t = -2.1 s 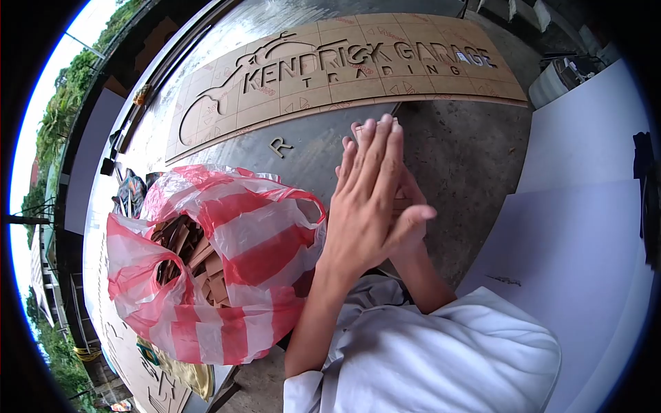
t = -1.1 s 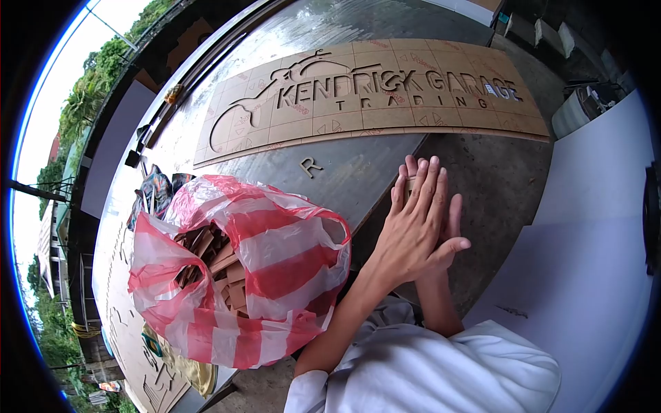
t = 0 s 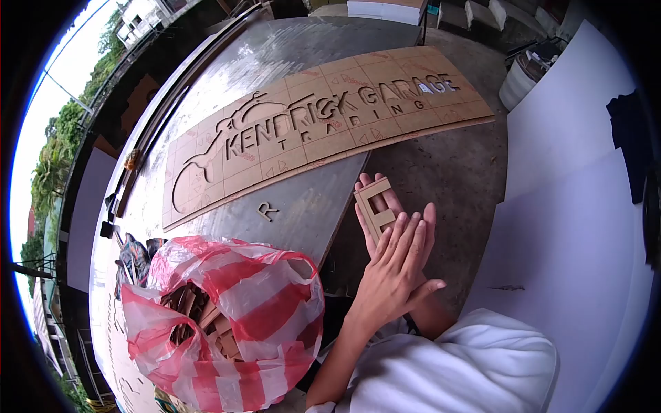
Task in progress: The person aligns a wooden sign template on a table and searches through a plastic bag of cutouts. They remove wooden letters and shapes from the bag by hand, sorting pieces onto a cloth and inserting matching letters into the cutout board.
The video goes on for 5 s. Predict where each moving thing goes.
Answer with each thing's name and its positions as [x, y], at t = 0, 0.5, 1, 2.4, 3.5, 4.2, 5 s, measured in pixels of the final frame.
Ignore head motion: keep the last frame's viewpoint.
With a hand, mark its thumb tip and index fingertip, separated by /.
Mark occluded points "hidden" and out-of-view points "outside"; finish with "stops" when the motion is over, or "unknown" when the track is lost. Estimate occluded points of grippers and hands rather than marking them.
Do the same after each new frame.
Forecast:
red and white striped plastic bag of cutouts: [225, 320] [225, 320] [225, 320] [213, 337] [205, 332] stops
wooden letter E: [378, 209] [292, 207] [282, 230] outside stops
long thin wooden strip: hidden hidden hidden hidden [237, 312] [181, 353] [132, 269]
left hand: [445, 286]/[420, 222] [346, 216]/[295, 185] [315, 229]/[268, 216] outside [211, 357]/[195, 344] [164, 394]/[146, 390] [119, 299]/[118, 298]
right hand: [397, 208]/[359, 179] [357, 276]/[323, 242] [349, 257]/[341, 246] [209, 320]/[196, 301] [235, 325]/[229, 317] [194, 364]/[183, 345] [213, 307]/[207, 301]

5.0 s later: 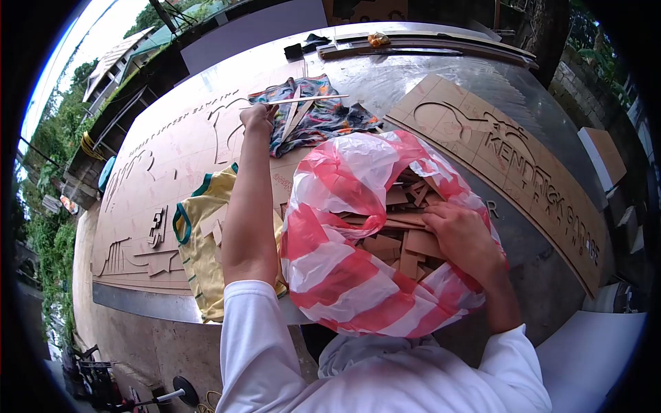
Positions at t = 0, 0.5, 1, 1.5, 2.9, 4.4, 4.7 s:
long thin wooden strip: [305, 99] [307, 123] stops
tapered wooden strip: [405, 218] [417, 219] [446, 240] [492, 278] [268, 105] [281, 119] [281, 119]
left hand: [268, 102]/[267, 100] [316, 87]/[324, 85] [512, 394]/[577, 379] [463, 331]/[510, 290] [250, 122]/[252, 123] [388, 231]/[388, 224] [383, 215]/[385, 194]
right hand: [437, 227]/[429, 216] [445, 215]/[451, 213] [485, 246]/[495, 235] [520, 232]/[519, 232] [421, 237]/[425, 229] [430, 209]/[428, 197] [432, 198]/[433, 187]

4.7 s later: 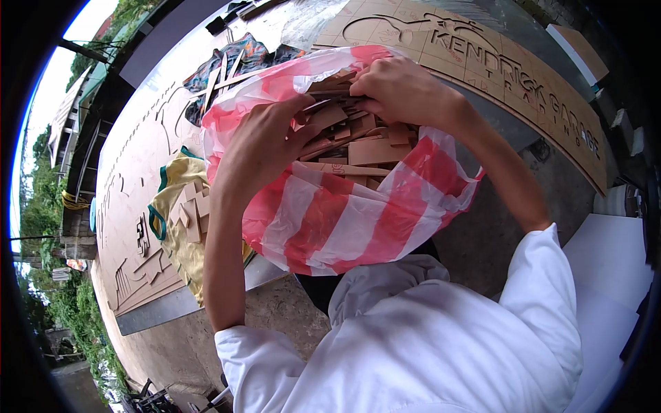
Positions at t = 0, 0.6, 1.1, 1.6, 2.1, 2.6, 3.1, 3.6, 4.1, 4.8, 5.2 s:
wooden letter A: hidden [339, 114] [317, 115] [310, 112] [325, 119] [344, 114] [346, 103] [511, 72] [508, 90] [571, 125] [567, 114]
left hand: [309, 134]/[309, 113] [330, 120]/[329, 100] [293, 121]/[294, 114] [285, 124]/[286, 116] [313, 132]/[314, 126] [319, 128]/[322, 121] [321, 128]/[326, 118] [359, 166]/[359, 153] [352, 192]/[354, 188] [352, 181]/[348, 181] [344, 179]/[341, 179]
right hand: [365, 101]/[363, 90] [353, 133]/[339, 110] [364, 80]/[359, 82] [322, 108]/[324, 96] [330, 79]/[331, 86] [386, 31]/[352, 60] [389, 81]/[390, 105] [516, 77]/[511, 78] [513, 92]/[510, 98] [573, 122]/[573, 126] [570, 113]/[572, 119]

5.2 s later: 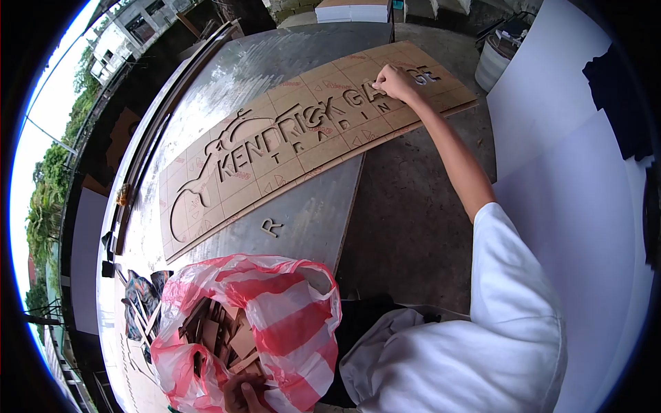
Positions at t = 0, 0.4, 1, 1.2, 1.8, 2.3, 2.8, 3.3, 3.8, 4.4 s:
left hand: [242, 382]/[244, 377] [240, 380]/[242, 376] [241, 380]/[240, 374] [239, 381]/[243, 378] [239, 381]/[241, 377] [239, 382]/[243, 378] [240, 381]/[243, 378] [249, 371]/[232, 360] [252, 373]/[235, 362] [247, 381]/[224, 374]
right hand: [373, 85]/[381, 86] [373, 87]/[379, 86] [377, 99]/[374, 91] [377, 98]/[374, 89] [368, 96]/[373, 92] [373, 89]/[374, 73] [378, 90]/[373, 86] [304, 391]/[292, 385] [266, 375]/[251, 364] [264, 376]/[251, 359]

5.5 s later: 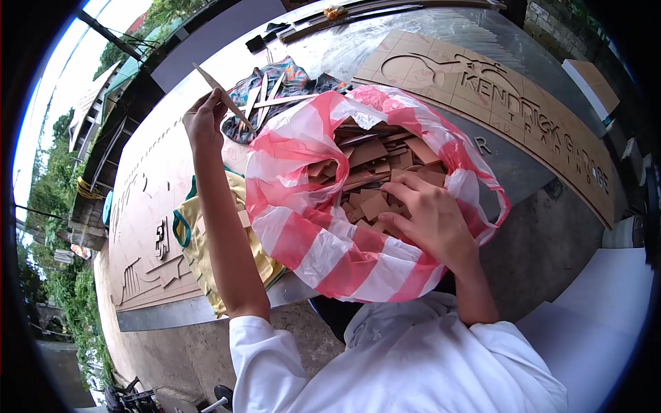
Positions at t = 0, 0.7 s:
pointed wooden strip: [220, 94] [255, 104]
left hand: [214, 91]/[219, 89] [240, 73]/[239, 76]
right hand: [387, 214]/[390, 191] [410, 157]/[420, 139]

